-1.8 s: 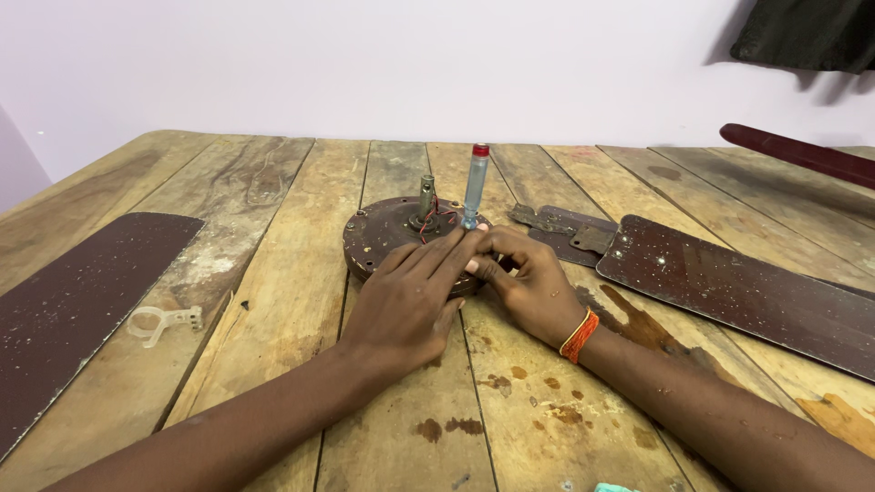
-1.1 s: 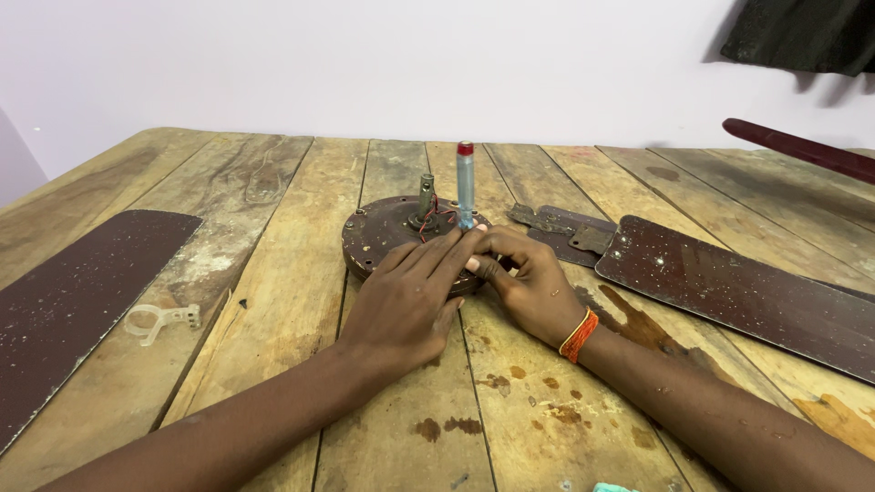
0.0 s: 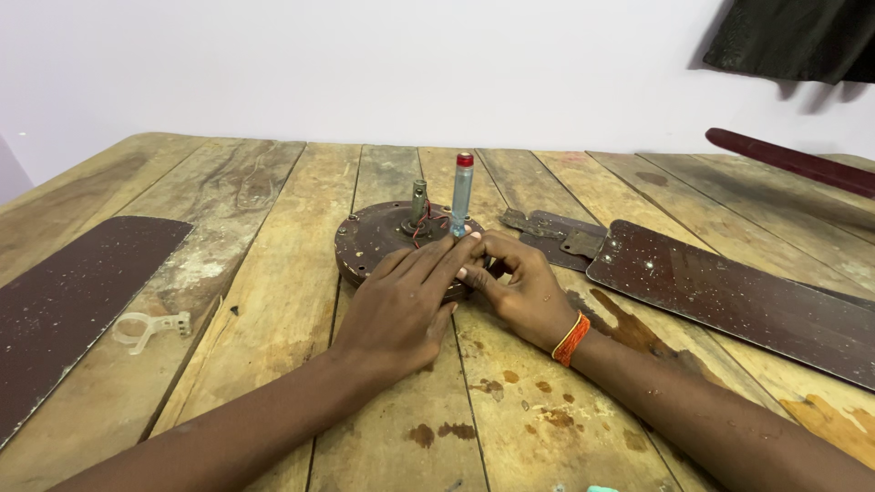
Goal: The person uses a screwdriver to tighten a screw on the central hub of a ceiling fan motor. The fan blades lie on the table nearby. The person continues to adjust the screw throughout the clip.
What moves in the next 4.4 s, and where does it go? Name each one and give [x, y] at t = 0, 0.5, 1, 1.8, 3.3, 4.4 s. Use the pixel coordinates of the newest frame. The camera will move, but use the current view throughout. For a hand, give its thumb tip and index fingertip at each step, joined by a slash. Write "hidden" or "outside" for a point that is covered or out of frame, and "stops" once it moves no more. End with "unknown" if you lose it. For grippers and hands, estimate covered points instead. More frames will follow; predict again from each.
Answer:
blue tester screwdriver with red cap: [461, 204] [459, 203] [464, 203] [460, 202] [453, 208] [437, 220]

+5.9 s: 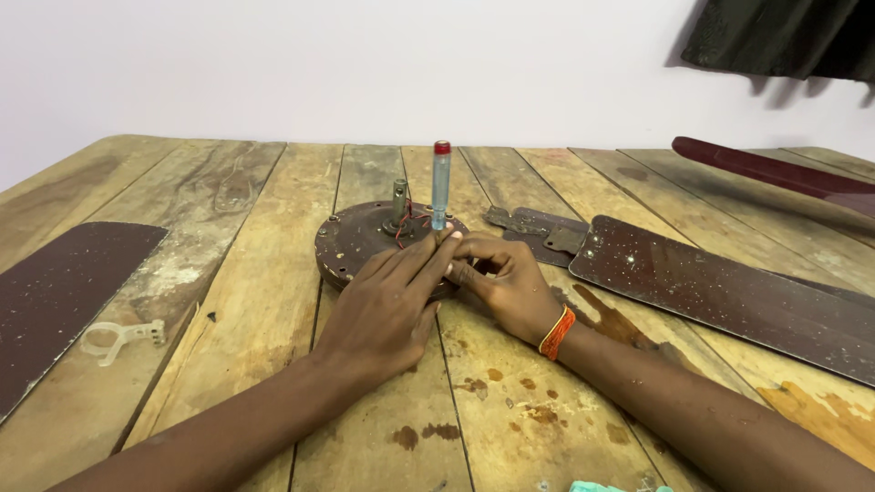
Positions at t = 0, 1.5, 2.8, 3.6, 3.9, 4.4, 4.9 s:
blue tester screwdriver with red cap: [440, 195] [435, 206] [427, 213] [435, 219] [428, 218] [418, 225] [418, 224]

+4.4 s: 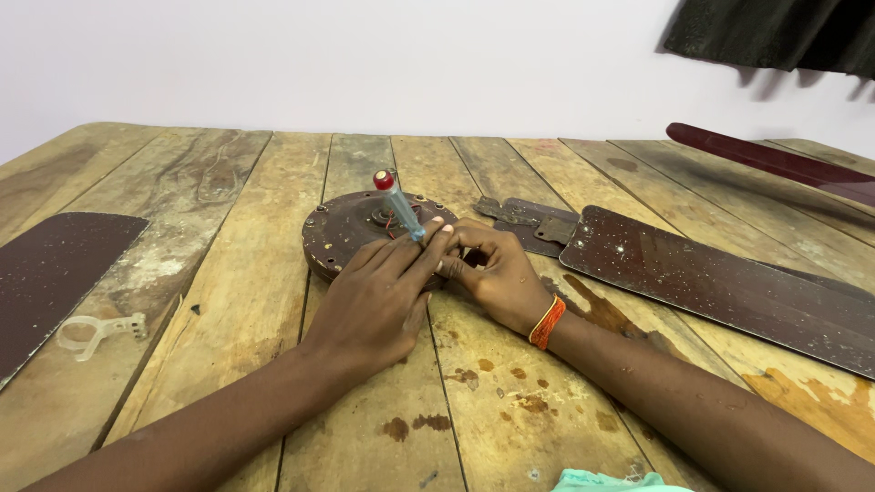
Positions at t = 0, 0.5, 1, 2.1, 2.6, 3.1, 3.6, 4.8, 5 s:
blue tester screwdriver with red cap: [406, 215] [406, 213] [415, 188] [416, 168] [432, 176] [453, 198] [458, 194] [425, 195] [419, 199]
left hand: [423, 297]/[442, 231] [421, 299]/[442, 230] [427, 299]/[435, 228] [423, 298]/[434, 227] [424, 300]/[432, 226] [424, 300]/[433, 223] [423, 298]/[428, 213] [419, 283]/[415, 198] [417, 273]/[395, 185]
right hand: [437, 263]/[432, 260] [433, 267]/[433, 263] [440, 255]/[434, 247] [449, 240]/[435, 226] [441, 257]/[433, 247] [439, 254]/[431, 238] [441, 251]/[432, 241] [454, 239]/[454, 260] [449, 242]/[449, 260]

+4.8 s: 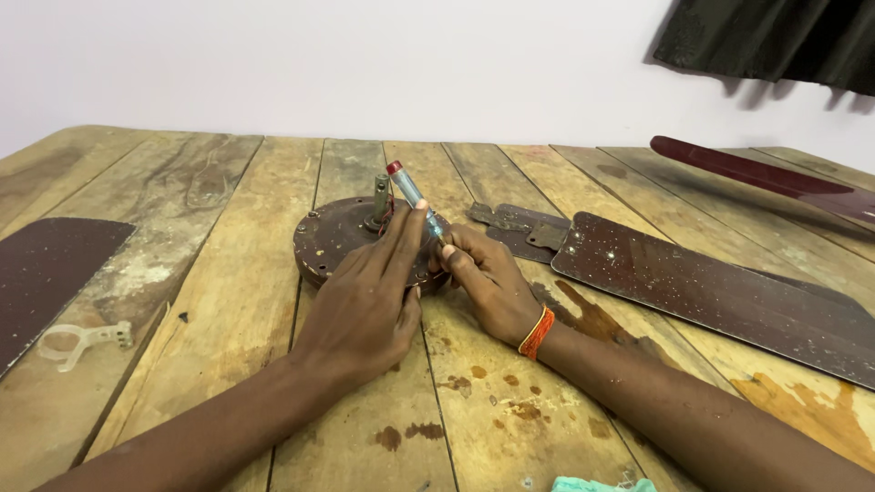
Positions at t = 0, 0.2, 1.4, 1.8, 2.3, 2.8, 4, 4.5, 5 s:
blue tester screwdriver with red cap: [420, 205] [414, 209] [408, 227] [414, 237] [417, 241] [419, 230] [410, 229] [412, 230] [396, 232]
left hand: [412, 292]/[409, 208] [410, 283]/[390, 195] [381, 251]/[373, 196] [389, 245]/[388, 239] [397, 252]/[387, 252] [401, 251]/[388, 239] [389, 246]/[391, 223] [390, 246]/[392, 226] [385, 246]/[350, 180]
right hand: [448, 249]/[447, 270] [443, 252]/[443, 270] [438, 245]/[432, 243] [446, 242]/[439, 251] [456, 245]/[446, 249] [458, 233]/[451, 229] [444, 237]/[442, 230] [442, 239]/[441, 235] [430, 258]/[428, 251]

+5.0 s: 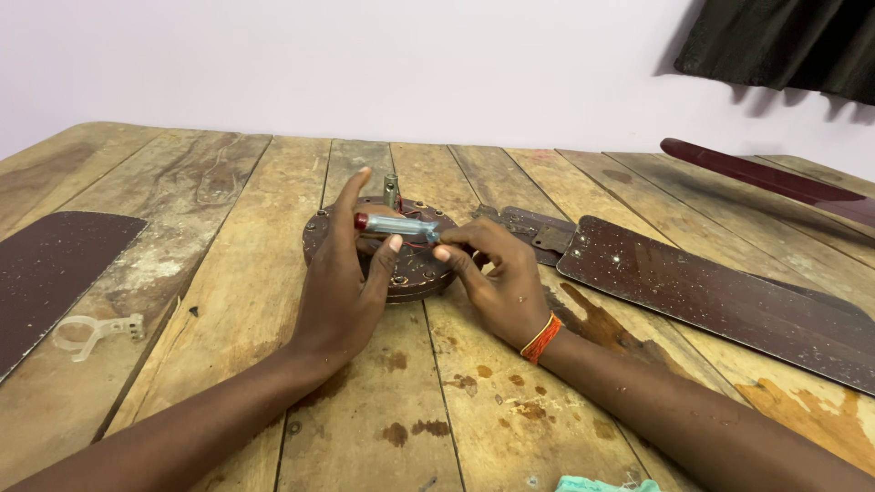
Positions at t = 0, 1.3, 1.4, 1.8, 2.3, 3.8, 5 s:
blue tester screwdriver with red cap: [407, 228] [432, 198] [419, 189] stops
left hand: [398, 242]/[364, 175] [403, 267]/[431, 231] [405, 267]/[430, 231] [408, 270]/[432, 234] [408, 277]/[430, 235] [408, 280]/[429, 239] [408, 265]/[401, 176]

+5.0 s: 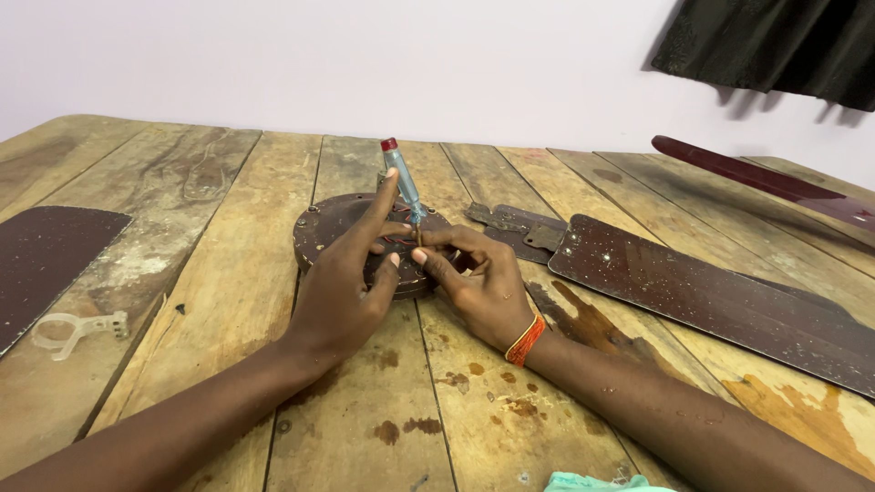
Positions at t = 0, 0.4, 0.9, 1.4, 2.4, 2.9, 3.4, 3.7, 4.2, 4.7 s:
blue tester screwdriver with red cap: [407, 189] [412, 191] [414, 190] [416, 189] [410, 193] [420, 197] [438, 205] [435, 204] [454, 208] [452, 205]
left hand: [396, 266]/[387, 176] [396, 261]/[396, 169] [407, 269]/[398, 173] [395, 273]/[418, 200] [417, 242]/[414, 233] [413, 256]/[414, 232] [422, 262]/[426, 247] [422, 264]/[422, 246] [411, 252]/[415, 236] [420, 266]/[418, 241]
right hand: [419, 258]/[418, 248] [418, 260]/[416, 251] [418, 259]/[416, 251] [416, 261]/[418, 250] [421, 262]/[423, 257] [439, 239]/[429, 214] [428, 244]/[423, 229] [426, 246]/[424, 231] [432, 245]/[437, 235] [428, 240]/[437, 233]

